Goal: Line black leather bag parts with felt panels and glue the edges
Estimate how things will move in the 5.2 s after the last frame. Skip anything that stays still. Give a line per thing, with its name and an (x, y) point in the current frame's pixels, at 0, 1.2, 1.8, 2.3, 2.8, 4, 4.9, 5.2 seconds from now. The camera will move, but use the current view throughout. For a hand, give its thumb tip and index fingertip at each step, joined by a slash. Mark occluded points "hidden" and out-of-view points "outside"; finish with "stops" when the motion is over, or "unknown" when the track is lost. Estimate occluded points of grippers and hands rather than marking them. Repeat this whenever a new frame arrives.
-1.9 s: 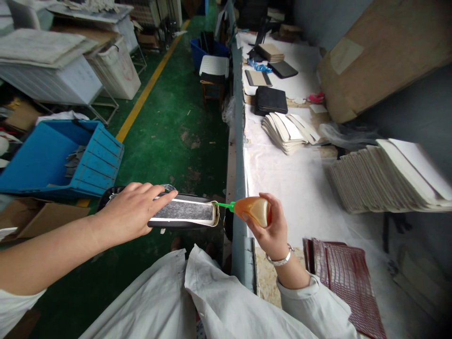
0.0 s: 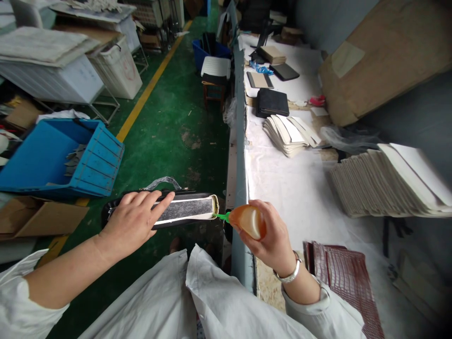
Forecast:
black leather handbag with grey base panel: (164, 207) (171, 196) (172, 192) (179, 185) (177, 186) (173, 195) (170, 210) (173, 211)
amber glue bottle with green nozzle: (246, 220) (266, 205) (247, 214) (256, 218) (255, 220) (253, 224) (312, 234) (336, 230)
left hand: (154, 218)/(173, 195) (162, 209)/(181, 192) (168, 205)/(187, 194) (173, 202)/(192, 193) (171, 203)/(189, 195) (167, 210)/(185, 200) (156, 217)/(174, 196) (161, 220)/(174, 197)
right hand: (242, 226)/(250, 201) (266, 204)/(270, 191) (247, 212)/(252, 201) (254, 218)/(265, 206) (253, 218)/(263, 208) (252, 218)/(254, 213) (314, 234)/(318, 213) (357, 231)/(333, 217)

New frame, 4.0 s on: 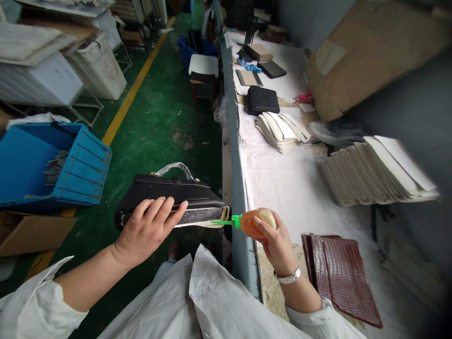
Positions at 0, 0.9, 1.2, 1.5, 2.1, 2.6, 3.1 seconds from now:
black leather handbag with grey base panel: (172, 201) (169, 216) (172, 217) (175, 223) (198, 224) stops
amber glue bottle with green nozzle: (256, 223) (317, 230) (336, 223) (308, 231) (279, 228) (261, 219) (256, 221)
left hand: (166, 217)/(186, 205) (155, 224)/(172, 201) (160, 227)/(172, 201) (167, 234)/(173, 206) (190, 237)/(194, 209) stops
right hand: (255, 218)/(256, 212) (319, 229)/(321, 208) (356, 223)/(332, 210) (317, 230)/(309, 221) (278, 233)/(286, 216) (260, 223)/(269, 209) (256, 225)/(263, 209)

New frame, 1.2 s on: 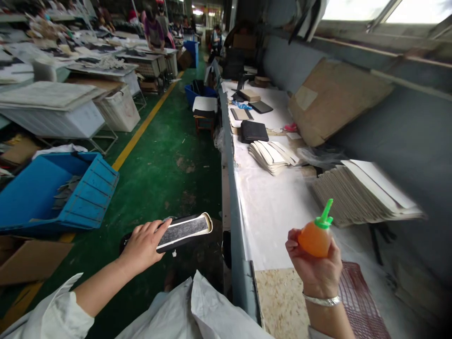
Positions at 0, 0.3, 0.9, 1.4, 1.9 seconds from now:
black leather handbag with grey base panel: (169, 234) (173, 241) (193, 242) stops
amber glue bottle with green nozzle: (315, 238) (298, 249) (266, 244) (249, 235) (245, 238)
left hand: (158, 244)/(171, 220) (165, 253)/(171, 225) (185, 255)/(190, 227) stops
right hand: (330, 237)/(311, 226) (305, 248)/(298, 239) (264, 248)/(271, 232) (249, 239)/(256, 225) (245, 241)/(251, 226)

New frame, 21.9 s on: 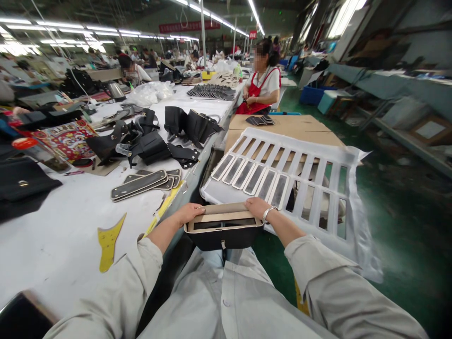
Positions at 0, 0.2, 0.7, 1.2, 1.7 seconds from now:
left hand: (208, 211)/(204, 217) (207, 210)/(202, 216) (195, 211)/(198, 209) (179, 209)/(187, 220) (191, 220)/(189, 230)
right hand: (245, 202)/(247, 210) (245, 203)/(247, 210) (245, 203)/(245, 209) (253, 214)/(253, 209) (254, 215)/(258, 224)

